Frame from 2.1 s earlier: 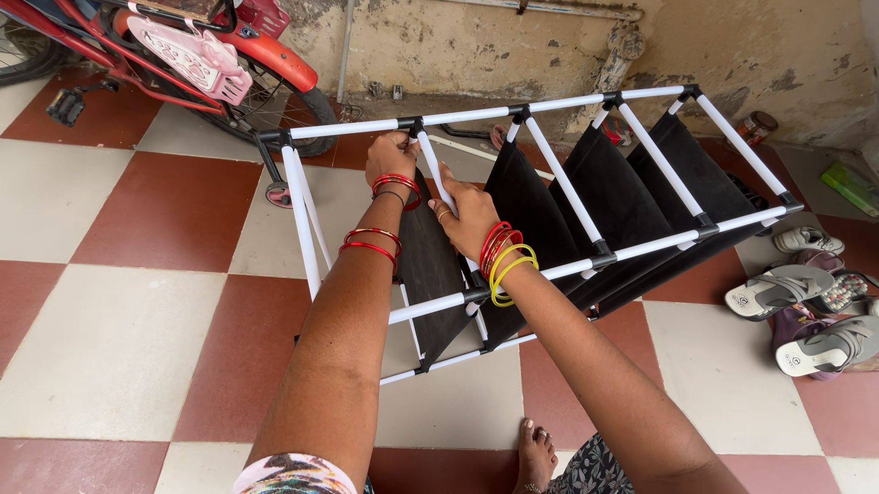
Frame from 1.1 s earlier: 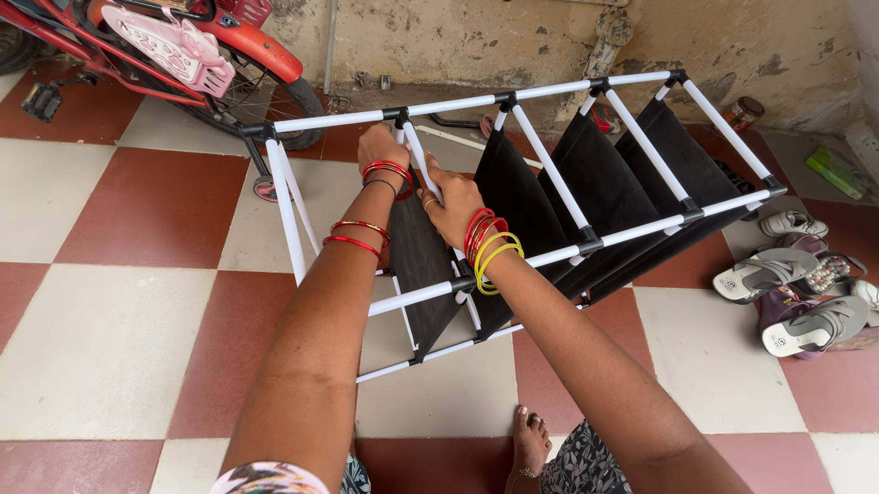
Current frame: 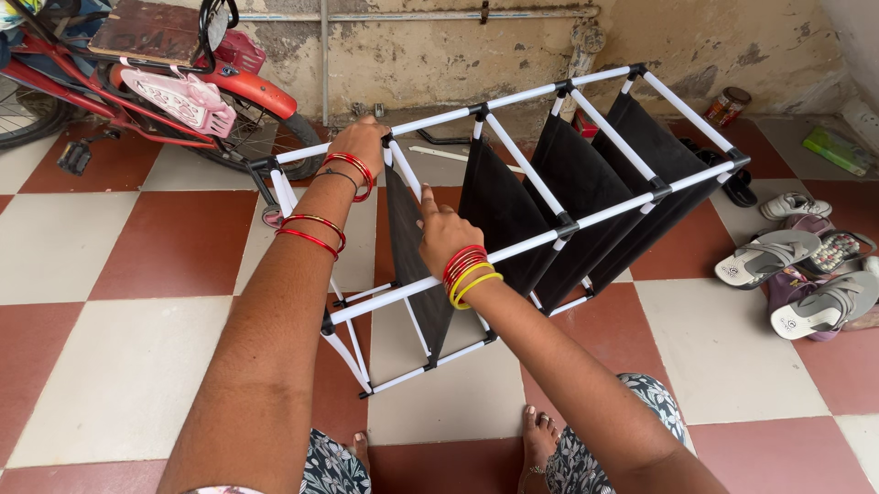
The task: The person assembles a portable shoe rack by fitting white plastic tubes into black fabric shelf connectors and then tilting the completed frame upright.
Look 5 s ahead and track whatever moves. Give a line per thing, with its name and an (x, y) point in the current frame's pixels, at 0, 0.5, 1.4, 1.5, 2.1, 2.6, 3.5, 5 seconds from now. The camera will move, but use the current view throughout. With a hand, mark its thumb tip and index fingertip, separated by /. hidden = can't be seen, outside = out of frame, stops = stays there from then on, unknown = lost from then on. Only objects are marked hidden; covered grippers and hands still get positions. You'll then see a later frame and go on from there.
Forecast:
white tube shoe rack with black fabric shelves: (501, 222) (527, 210) (526, 213) (525, 213) (524, 227) (513, 224) (517, 218) (522, 233)
left hand: (373, 150)/(386, 133) (404, 149)/(413, 142) (387, 157)/(410, 141) (383, 155)/(407, 130) (283, 182)/(287, 157) (318, 215)/(307, 183) (330, 190)/(327, 183) (314, 227)/(319, 173)
right hand: (423, 225)/(430, 185) (466, 208)/(468, 177) (457, 212)/(465, 175) (458, 213)/(466, 176) (463, 208)/(473, 184) (351, 289)/(359, 235) (376, 286)/(371, 243) (378, 278)/(375, 243)

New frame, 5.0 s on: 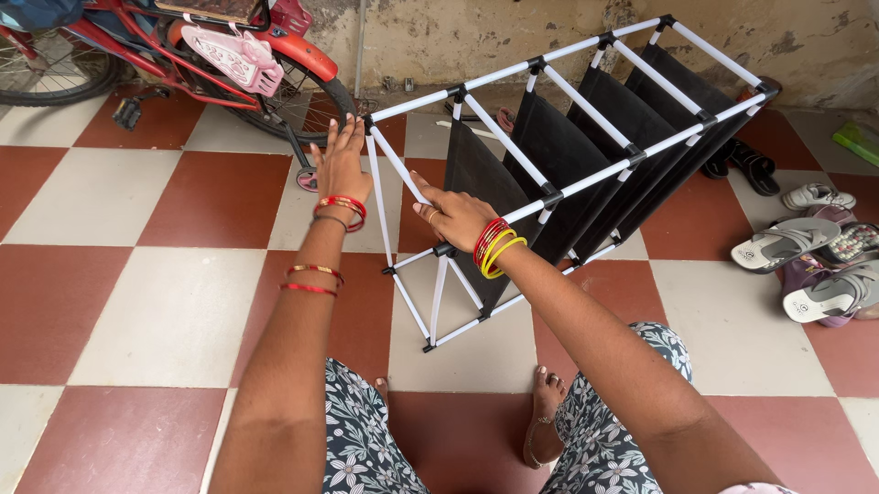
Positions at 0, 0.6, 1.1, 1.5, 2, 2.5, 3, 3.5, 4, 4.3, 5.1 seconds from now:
left hand: (354, 171)/(361, 119) (441, 255)/(449, 248) (454, 250)/(444, 248) (450, 251)/(451, 250) (417, 255)/(437, 243) (421, 219)/(444, 220) (418, 233)/(436, 209) (362, 208)/(358, 188) (343, 140)/(358, 119) (349, 135)/(361, 127) (360, 177)/(365, 128)
right hand: (416, 206)/(413, 179) (415, 201)/(412, 171) (415, 200)/(411, 172) (412, 201)/(412, 185) (412, 201)/(409, 172) (417, 177)/(429, 217) (414, 182)/(427, 219) (404, 192)/(427, 230) (402, 193)/(426, 235) (400, 196)/(424, 236) (417, 194)/(421, 210)

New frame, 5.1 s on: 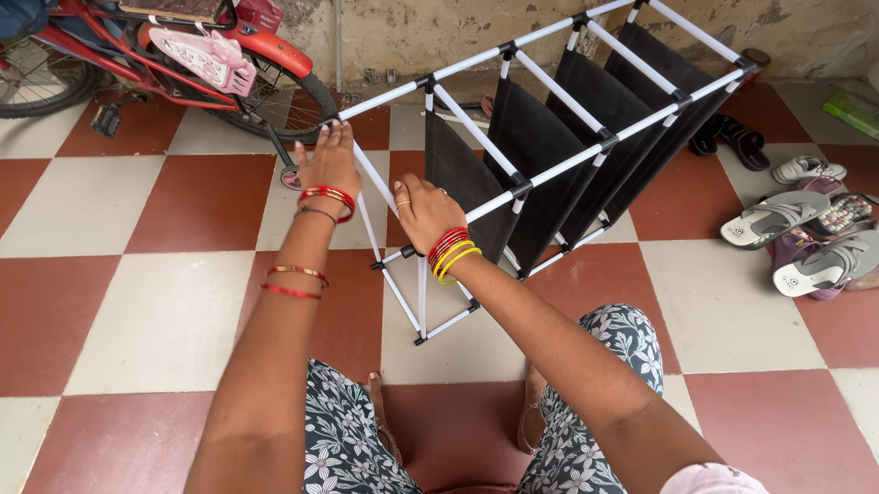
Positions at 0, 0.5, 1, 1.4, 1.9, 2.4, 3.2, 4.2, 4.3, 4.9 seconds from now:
white tube shoe rack with black fabric shelves: (522, 165) (516, 178) (516, 192) (511, 200) (505, 192) (504, 179) (506, 181) (512, 185) (509, 188) (494, 195)
left hand: (343, 170)/(346, 119) (417, 227)/(385, 187) (353, 207)/(347, 181) (340, 192)/(327, 166) (400, 181)/(401, 182) (393, 158)/(392, 143) (393, 90)/(408, 87) (403, 120)/(399, 96) (410, 121)/(400, 122) (404, 155)/(401, 159)
right hand: (398, 184)/(404, 200) (518, 161)/(511, 146) (469, 186)/(471, 190) (427, 176)/(441, 203) (402, 158)/(430, 174) (405, 166)/(430, 168) (403, 167)/(426, 168) (425, 151)/(438, 136) (452, 149)/(458, 124) (517, 167)/(522, 146)

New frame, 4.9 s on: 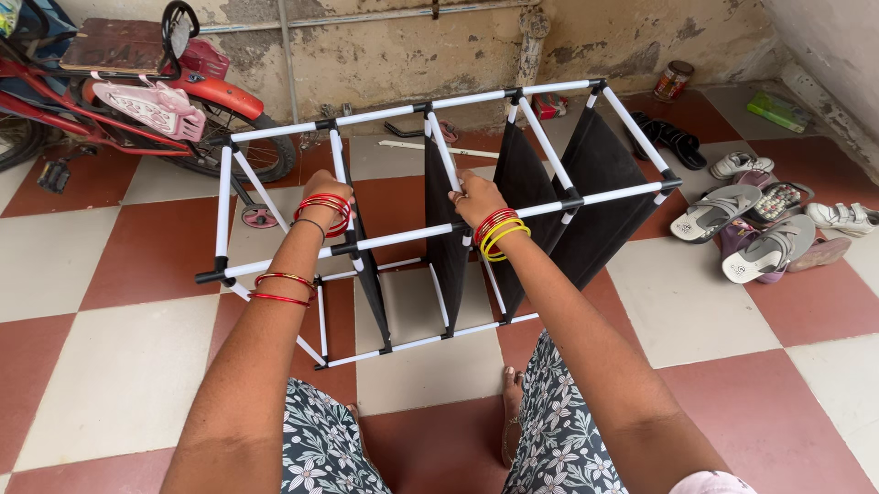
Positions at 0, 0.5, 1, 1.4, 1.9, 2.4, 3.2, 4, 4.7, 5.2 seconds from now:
white tube shoe rack with black fabric shelves: (437, 220) (394, 227) (392, 222) (392, 218) (388, 215) (385, 217) (386, 225) (349, 232) (336, 223) (335, 223)
left hand: (346, 189)/(343, 193) (297, 198)/(281, 181) (430, 193)/(394, 190) (375, 145)/(387, 140) (366, 122)/(380, 116) (376, 118)/(372, 123) (399, 161)/(389, 180) (348, 192)/(345, 196) (383, 151)/(389, 126) (401, 129)/(412, 102)
right hand: (452, 192)/(456, 172) (387, 190)/(408, 193) (392, 218)/(410, 199) (380, 203)/(407, 187) (374, 203)/(402, 185) (371, 207)/(403, 176) (456, 169)/(469, 146) (449, 184)/(459, 168) (417, 188)/(448, 155) (417, 192)/(446, 157)

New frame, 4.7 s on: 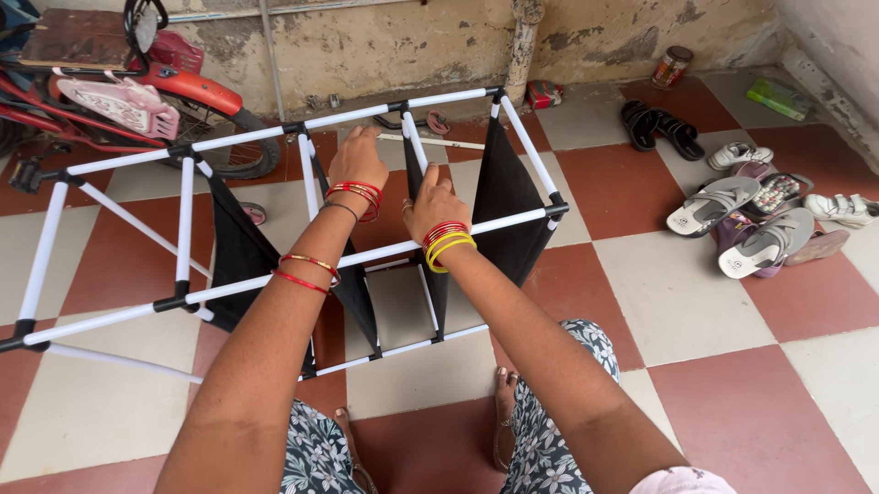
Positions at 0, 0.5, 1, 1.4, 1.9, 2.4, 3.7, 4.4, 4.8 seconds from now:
white tube shoe rack with black fabric shelves: (319, 240) (319, 237) (320, 226) (322, 229) (323, 233) (320, 241) (296, 241) (295, 235) (301, 240)
left hand: (369, 159)/(377, 133) (391, 134)/(403, 104) (391, 110)/(404, 106) (393, 113)/(405, 114) (411, 143)/(407, 112) (430, 200)/(412, 194) (412, 201)/(394, 194) (412, 202)/(386, 183) (412, 198)/(395, 192)
right hand: (406, 202)/(439, 165) (406, 207)/(437, 167) (406, 205)/(440, 164) (407, 204)/(440, 162) (424, 181)/(435, 155) (523, 172)/(529, 185) (487, 136)/(487, 101) (475, 124)/(470, 90) (458, 130)/(467, 92)

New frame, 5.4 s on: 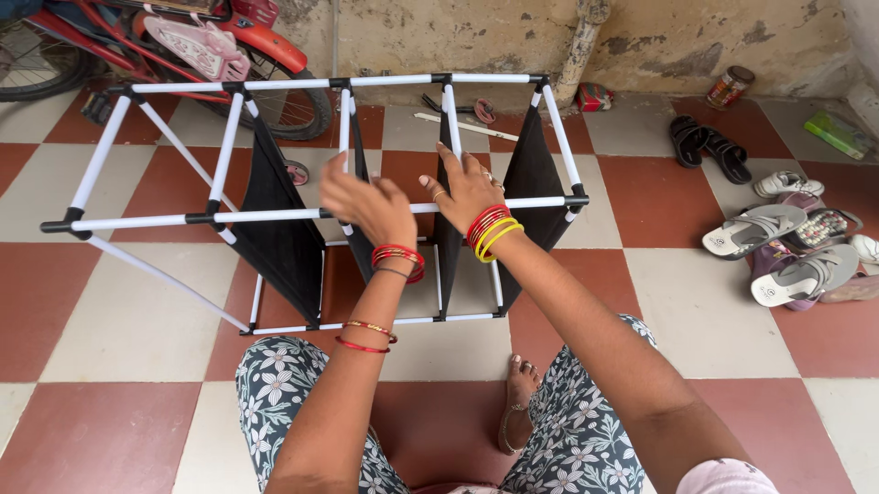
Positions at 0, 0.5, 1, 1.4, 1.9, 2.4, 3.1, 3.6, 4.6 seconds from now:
white tube shoe rack with black fabric shelves: (350, 206) (354, 212) (386, 195) (402, 182) (407, 166) (422, 125) (464, 123) (482, 127) (479, 141)
left hand: (375, 184)/(342, 158) (244, 207)/(190, 251) (299, 185)/(269, 187) (326, 161)/(304, 173) (348, 113)/(320, 125) (429, 30)/(389, 24) (474, 106)/(465, 44) (419, 150)/(423, 134) (450, 148)/(457, 129)
right hand: (423, 179)/(442, 141) (413, 203)/(435, 178) (455, 177)/(468, 163) (482, 153)/(491, 154) (504, 143)/(509, 150) (550, 132)/(540, 144) (625, 163)/(607, 166) (627, 166)/(657, 132) (606, 202)/(649, 177)

